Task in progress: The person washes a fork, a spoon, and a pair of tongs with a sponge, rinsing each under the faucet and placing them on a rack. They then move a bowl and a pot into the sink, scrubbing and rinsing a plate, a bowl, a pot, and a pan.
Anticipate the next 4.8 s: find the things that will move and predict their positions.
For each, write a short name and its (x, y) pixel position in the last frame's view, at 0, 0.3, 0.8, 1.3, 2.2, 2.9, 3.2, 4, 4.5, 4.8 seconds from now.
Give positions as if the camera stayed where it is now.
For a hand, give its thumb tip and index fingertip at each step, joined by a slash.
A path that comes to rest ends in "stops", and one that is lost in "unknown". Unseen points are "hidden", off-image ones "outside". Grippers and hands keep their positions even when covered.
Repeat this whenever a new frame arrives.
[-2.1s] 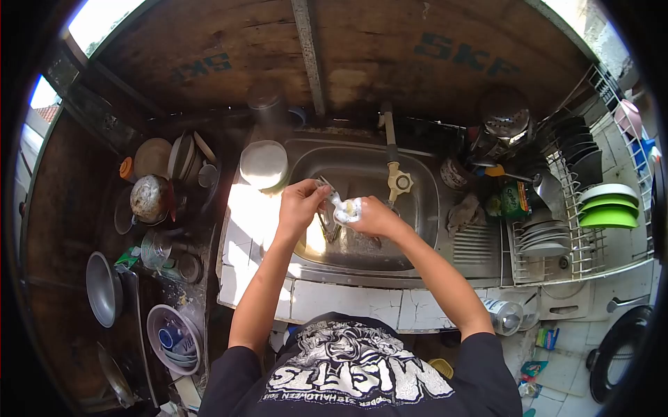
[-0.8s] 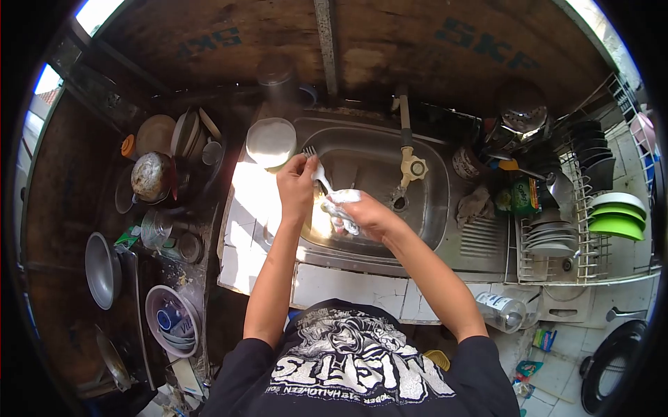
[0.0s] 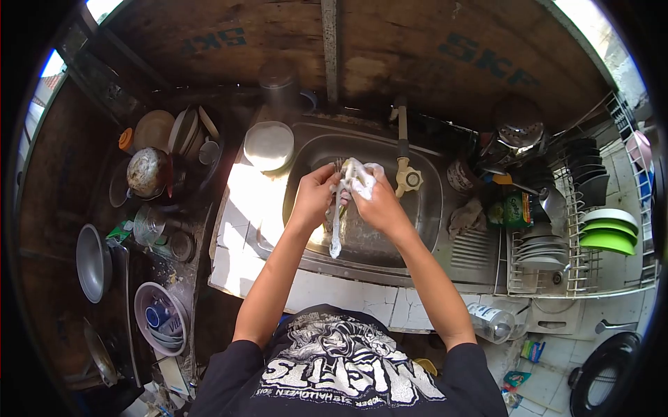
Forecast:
metal fork: (337, 212) (337, 224) (341, 219) (297, 225) (370, 218) (409, 202) (414, 199) (370, 209) (370, 217) (376, 217)
soapy yellow sponge: (357, 176) (354, 187) (378, 170) (269, 150) (269, 150) (269, 150) hidden hidden hidden hidden
left hand: (342, 174)/(347, 171) (347, 201)/(347, 179) (349, 216)/(354, 197) (298, 211)/(299, 210) (375, 211)/(376, 212) (397, 206)/(400, 206) (401, 201)/(399, 207) (358, 218)/(359, 223) (356, 227)/(359, 231) (359, 224)/(359, 225)
right hand: (356, 183)/(354, 167) (351, 197)/(351, 178) (372, 180)/(371, 166) (280, 140)/(285, 127) (382, 206)/(381, 201) (432, 185)/(431, 182) (438, 185)/(436, 183) (388, 190)/(382, 189) (388, 205)/(383, 199) (396, 202)/(388, 201)

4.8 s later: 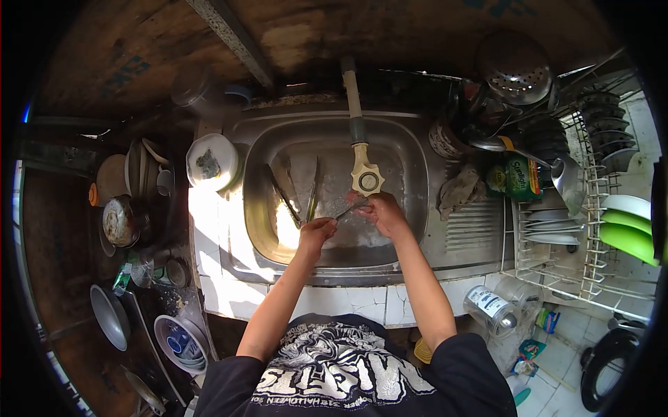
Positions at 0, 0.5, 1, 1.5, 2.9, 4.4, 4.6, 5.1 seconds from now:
metal fork: (349, 211) (400, 188) (356, 215) (340, 212) (465, 271) hidden hidden hidden
left hand: (332, 222)/(334, 220) (374, 198)/(370, 197) (334, 225)/(337, 226) (316, 222)/(318, 223) (328, 240)/(329, 228) (297, 191)/(292, 185) stops
right hand: (367, 192)/(358, 191) (432, 178)/(422, 171) (383, 196)/(378, 189) (374, 187)/(362, 188) (491, 284)/(490, 278) (520, 370)/(526, 365) (521, 371)/(526, 366) (521, 354)/(526, 347)

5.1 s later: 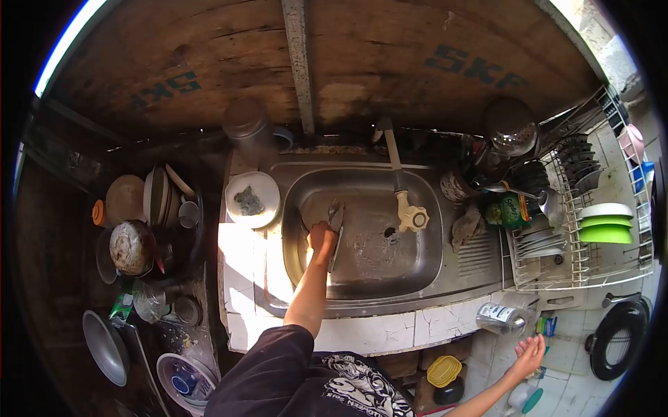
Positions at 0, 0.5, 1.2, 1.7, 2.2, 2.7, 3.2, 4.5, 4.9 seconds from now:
metal fork: (333, 220) (333, 224) hidden hidden (358, 271) (363, 275) (351, 275) (392, 288) (393, 291)
green scouring pad: (248, 201) (248, 201) (248, 201) (339, 255) (480, 277) (490, 266) (485, 253) (410, 277) (415, 280)
white soap bowl: (253, 199) (253, 199) (254, 199) (333, 244) (475, 272) (482, 263) stops
left hand: (330, 230)/(326, 230) (324, 235)/(326, 234) (340, 286)/(333, 274) (320, 283)/(326, 280) (344, 283)/(347, 284) (349, 288)/(351, 293) (339, 288)/(342, 294) (390, 295)/(397, 291) (389, 299)/(397, 294)
right hand: (537, 339)/(539, 335) (478, 292)/(480, 286) (263, 214)/(271, 215) (365, 258)/(356, 256) (481, 299)/(475, 293) (487, 269)/(502, 257) (478, 255)/(484, 249) (405, 278)/(408, 266) (413, 282)/(413, 272)

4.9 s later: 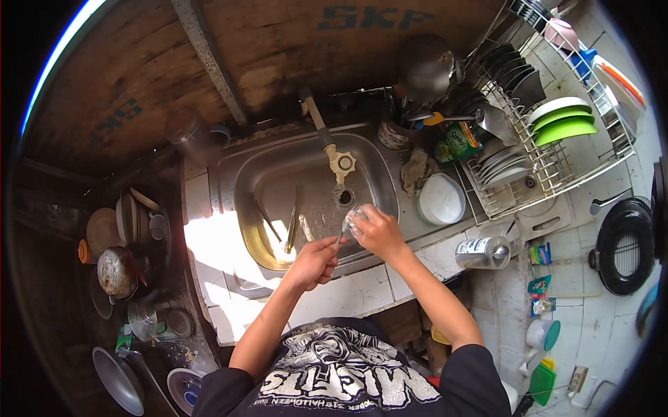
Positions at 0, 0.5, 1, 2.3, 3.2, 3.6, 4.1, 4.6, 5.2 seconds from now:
metal fork: (339, 239) (337, 241) (348, 227) (357, 230) (339, 224) (337, 240) (325, 215) (302, 191) (278, 185)
soapy yellow sponge: hidden hidden hidden (399, 201) (395, 187) (363, 210) (340, 217) (305, 198) (290, 213)
green scouring pad: (354, 220) (348, 224) (374, 207) hidden hidden hidden hidden hidden hidden
left hand: (336, 247)/(346, 242) (332, 249)/(343, 244) (339, 245)/(352, 238) (344, 250)/(357, 246) (326, 244)/(329, 237) (331, 252)/(331, 246) (317, 236)/(319, 230) (284, 170)/(291, 175) (254, 157)/(257, 157)
right hand: (358, 226)/(354, 216) (351, 227)/(346, 219) (381, 209)/(374, 193) (408, 185)/(402, 185) (396, 171)/(390, 174) (355, 218)/(353, 196) (338, 203)/(329, 197) (293, 188)/(288, 192) (277, 209)/(283, 219)

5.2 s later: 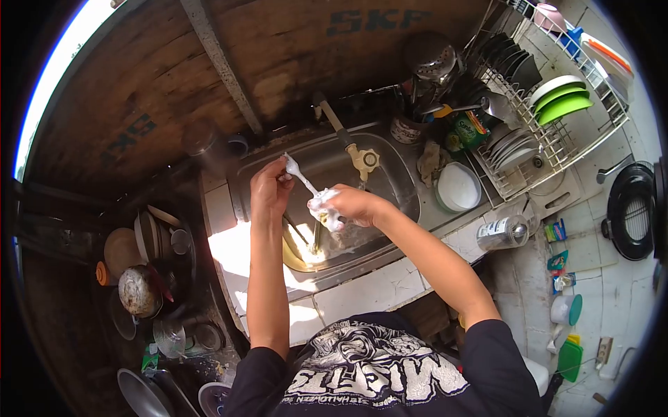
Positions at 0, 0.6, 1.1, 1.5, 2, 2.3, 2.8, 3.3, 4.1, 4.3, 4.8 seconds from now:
metal fork: (308, 185) (293, 177) (317, 201) (286, 184) (337, 204) (368, 193) (363, 188) (379, 168) (350, 192) (358, 203) (346, 207)
soapy yellow sponge: (325, 210) (322, 199) (308, 194) (355, 240) (469, 184) (466, 190) stops
left hand: (282, 160)/(285, 159) (261, 149)/(262, 155) (296, 157)/(298, 161) (258, 157)/(261, 158) (308, 202)/(311, 204) (346, 199)/(349, 198) (352, 194)/(355, 195) (363, 184)/(363, 181) (340, 202)/(340, 201) (352, 215)/(352, 214) (336, 227)/(335, 222)
right hand: (312, 206)/(319, 216) (322, 201)/(327, 199) (300, 189)/(296, 194) (346, 237)/(350, 246) (469, 183)/(476, 176) (384, 204)/(379, 209) (362, 181)/(358, 181) (374, 170)/(369, 171) (346, 180)/(340, 182) (362, 178)/(355, 180) (354, 180)/(350, 181)

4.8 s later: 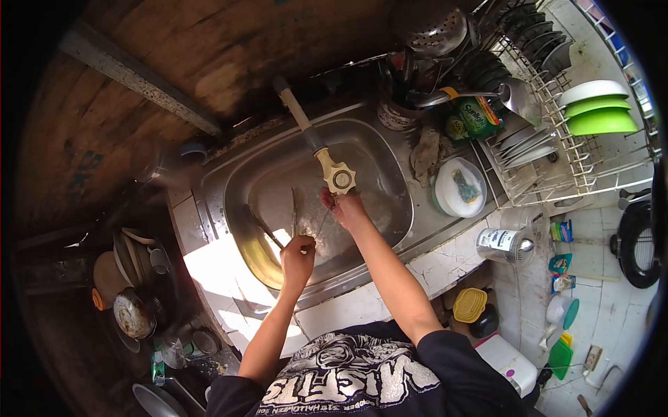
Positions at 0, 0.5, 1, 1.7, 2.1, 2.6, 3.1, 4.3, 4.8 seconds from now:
metal fork: (324, 219) (325, 208) (351, 182) (317, 211) (288, 234) (331, 241) (575, 263) hidden hidden
metal tongs: (281, 224) (281, 224) (281, 224) (281, 224) (281, 224) (281, 224) (281, 224) (284, 218) (303, 214)
left hand: (311, 244)/(310, 239) (318, 224)/(311, 214) (330, 211)/(331, 208) (284, 211)/(279, 207) (278, 208)/(274, 198) (288, 237)/(285, 217) (277, 265)/(268, 250) (295, 252)/(281, 242) (304, 252)/(300, 248)
right hand: (332, 183)/(327, 184) (322, 201)/(316, 196) (341, 192)/(335, 192) (364, 200)/(360, 191) (322, 228)/(322, 206) (358, 239)/(359, 231) (596, 268)/(597, 262) (488, 207)/(491, 199) (462, 191)/(464, 184)

